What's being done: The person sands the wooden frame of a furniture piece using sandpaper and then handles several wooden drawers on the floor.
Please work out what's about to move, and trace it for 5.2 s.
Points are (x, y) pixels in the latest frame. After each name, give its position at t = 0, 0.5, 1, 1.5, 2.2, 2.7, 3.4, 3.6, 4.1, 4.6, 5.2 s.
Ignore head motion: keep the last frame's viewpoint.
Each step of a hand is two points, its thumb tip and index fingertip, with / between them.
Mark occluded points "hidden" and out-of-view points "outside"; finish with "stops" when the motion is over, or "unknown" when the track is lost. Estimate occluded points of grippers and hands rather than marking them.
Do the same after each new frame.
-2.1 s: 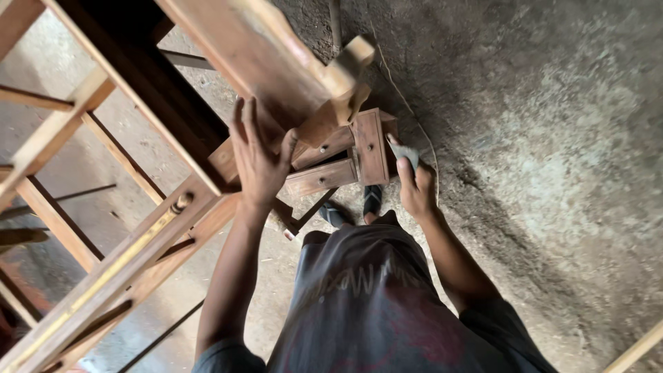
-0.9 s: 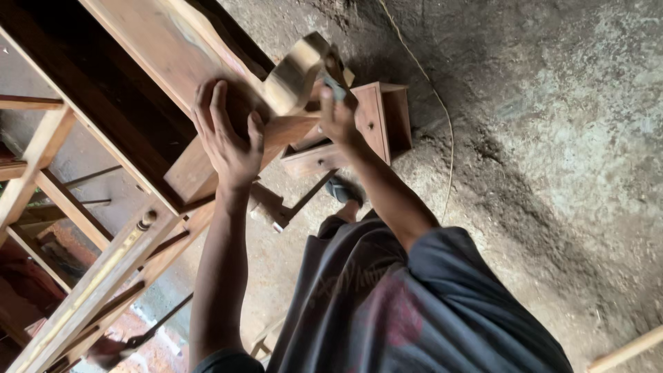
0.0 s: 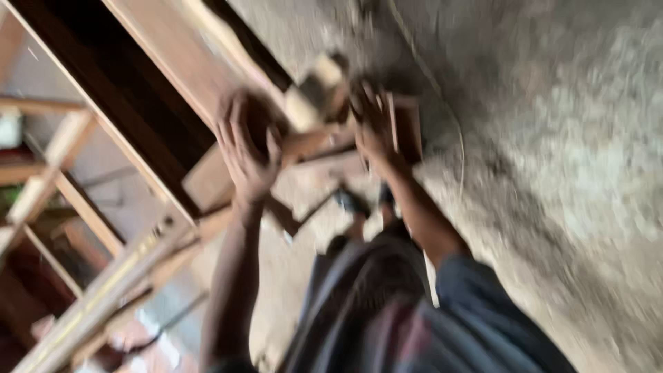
gray folded sandpaper: (358, 114) (392, 103) (344, 153) (305, 170) (331, 198) (299, 202) (318, 136) (318, 142) (315, 136) (321, 143) (320, 139)
left hand: (274, 126)/(244, 97) (275, 131)/(246, 102) (268, 146)/(237, 107) (266, 157)/(240, 116) (290, 214)/(287, 202) (278, 211)/(276, 205) (255, 136)/(221, 108) (252, 137)/(220, 108) (253, 136)/(223, 107) (254, 136)/(226, 106) (250, 131)/(220, 104)
right hand: (335, 96)/(326, 90) (376, 98)/(379, 70) (338, 159)/(344, 135) (306, 173)/(305, 160) (334, 208)/(334, 200) (306, 197)/(313, 192) (304, 137)/(321, 135) (305, 130)/(318, 131) (303, 132)/(315, 137) (309, 135)/(323, 133) (311, 134)/(324, 131)

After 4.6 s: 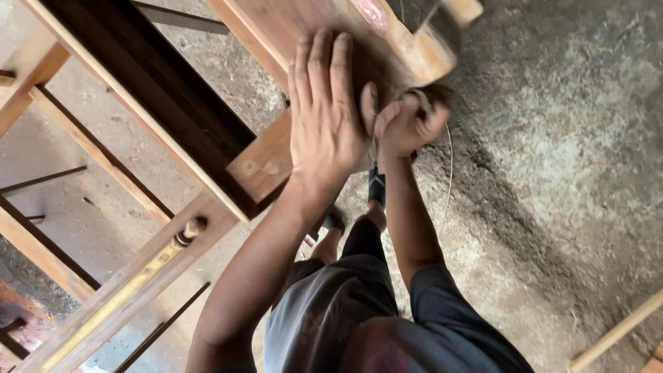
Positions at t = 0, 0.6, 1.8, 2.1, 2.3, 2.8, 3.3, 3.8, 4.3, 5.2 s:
gray folded sandpaper: (421, 99) (417, 96) (425, 92) (423, 88) (425, 84) (421, 90) (424, 90) (405, 118) (403, 246) (396, 274)
left hand: (369, 79)/(333, 29) (366, 71)/(328, 23) (370, 79)/(348, 29) (353, 94)/(336, 41) (349, 90)/(343, 28) (346, 92)/(334, 38) (349, 100)/(346, 42) (345, 99)/(348, 28) (390, 255)/(402, 230) (391, 273)/(368, 260)
right hand: (409, 88)/(419, 88) (409, 87)/(418, 86) (409, 86)/(423, 93) (407, 85)/(422, 93) (404, 85)/(420, 92) (401, 82)/(420, 94) (404, 91)/(422, 99) (393, 111)/(402, 124) (401, 238)/(419, 226) (398, 287)/(392, 245)

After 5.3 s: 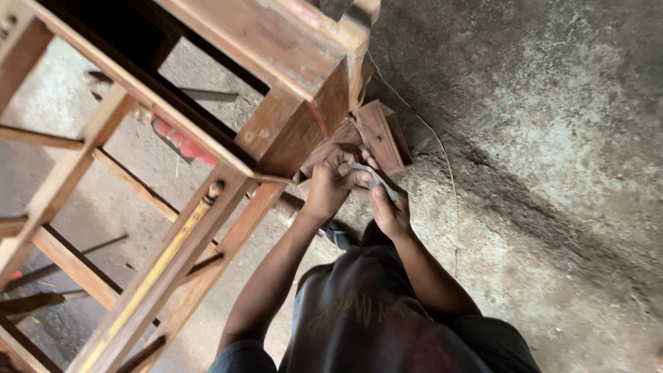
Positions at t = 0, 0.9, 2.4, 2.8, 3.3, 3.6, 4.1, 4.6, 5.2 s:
gray folded sandpaper: (375, 178) (347, 85) (350, 81) (369, 59) (377, 50) (376, 73) (389, 27) (377, 47) (389, 38)
left hand: (370, 175)/(354, 166) (340, 55)/(324, 43) (328, 63)/(321, 47) (324, 57)/(320, 42) (323, 64)/(320, 49) (324, 63)/(322, 45) (326, 59)/(327, 39) (325, 52)/(330, 34) (322, 55)/(327, 38)
right hand: (381, 189)/(373, 163) (347, 77)/(351, 54) (355, 68)/(362, 44) (366, 62)/(374, 33) (376, 50)/(376, 28) (379, 67)/(377, 40) (395, 42)/(383, 51) (377, 55)/(367, 45) (383, 48)/(382, 23)

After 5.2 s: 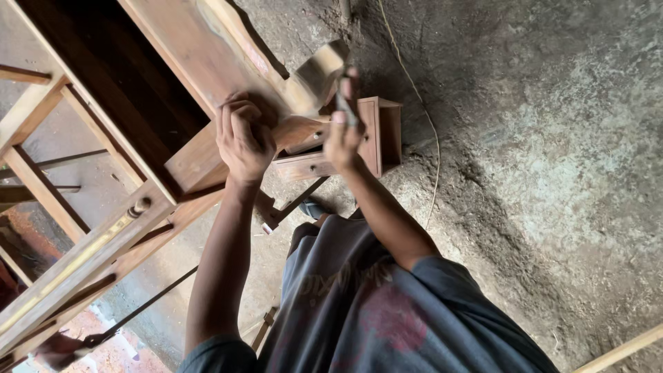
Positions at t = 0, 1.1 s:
gray folded sandpaper: (346, 104) (378, 230)
left hand: (252, 124)/(255, 113) (283, 258)/(272, 236)
right hand: (338, 112)/(342, 85) (377, 238)/(376, 226)

